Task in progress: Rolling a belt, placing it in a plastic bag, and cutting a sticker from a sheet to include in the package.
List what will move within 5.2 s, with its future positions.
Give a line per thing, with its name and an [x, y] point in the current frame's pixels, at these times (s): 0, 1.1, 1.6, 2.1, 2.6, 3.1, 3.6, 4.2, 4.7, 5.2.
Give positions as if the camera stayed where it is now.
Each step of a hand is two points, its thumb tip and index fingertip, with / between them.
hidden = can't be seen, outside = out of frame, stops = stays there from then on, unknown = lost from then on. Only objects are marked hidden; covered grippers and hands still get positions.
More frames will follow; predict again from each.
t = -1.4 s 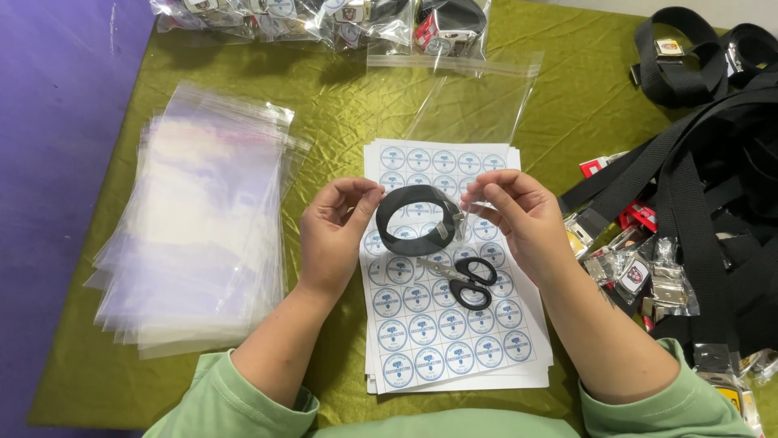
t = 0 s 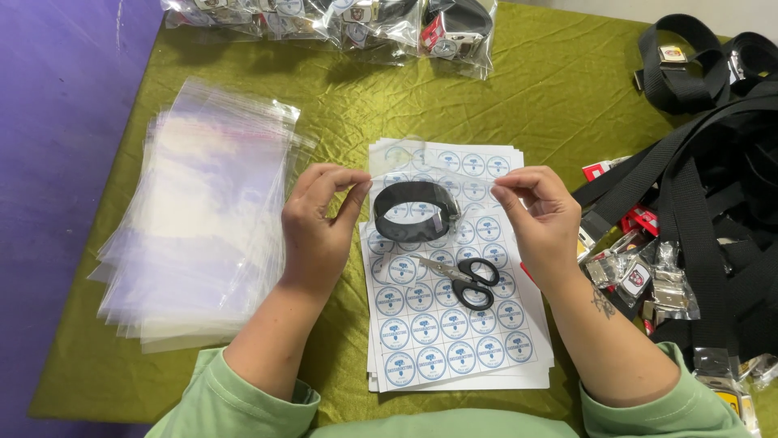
rolled black belt in clear bag: [415, 212] [420, 192] [430, 198] [472, 113] outside [462, 10] [450, 4] [452, 6] [460, 33] [460, 33]
left hand: [364, 182]/[366, 175] [384, 190]/[395, 177] [400, 203]/[396, 179] [402, 204]/[395, 179] [411, 222]/[410, 193] [414, 227]/[413, 196] [414, 227]/[415, 202] [416, 226]/[418, 207] [387, 214]/[416, 235] [403, 227]/[392, 253]
right hand: [497, 186]/[498, 178] [495, 179]/[483, 186] [462, 205]/[459, 192] [498, 130]/[499, 128] outside/[520, 4] outside/[504, 14] outside outside outside unknown

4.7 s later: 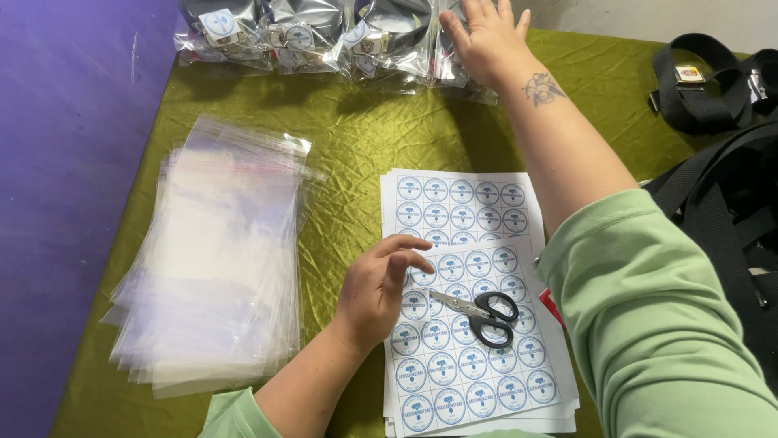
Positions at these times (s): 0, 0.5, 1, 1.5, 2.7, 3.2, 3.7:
black-handled scissors: [480, 314] [480, 314] [476, 309] [487, 302] stops
sheet of round blue stickers: [472, 335] [472, 335] [463, 329] [463, 322] stops
left hand: [401, 256]/[430, 271] [415, 261]/[405, 288] [391, 276]/[371, 253] [387, 255]/[389, 251] [289, 213]/[283, 215] [267, 208]/[268, 193] [329, 214]/[288, 180]

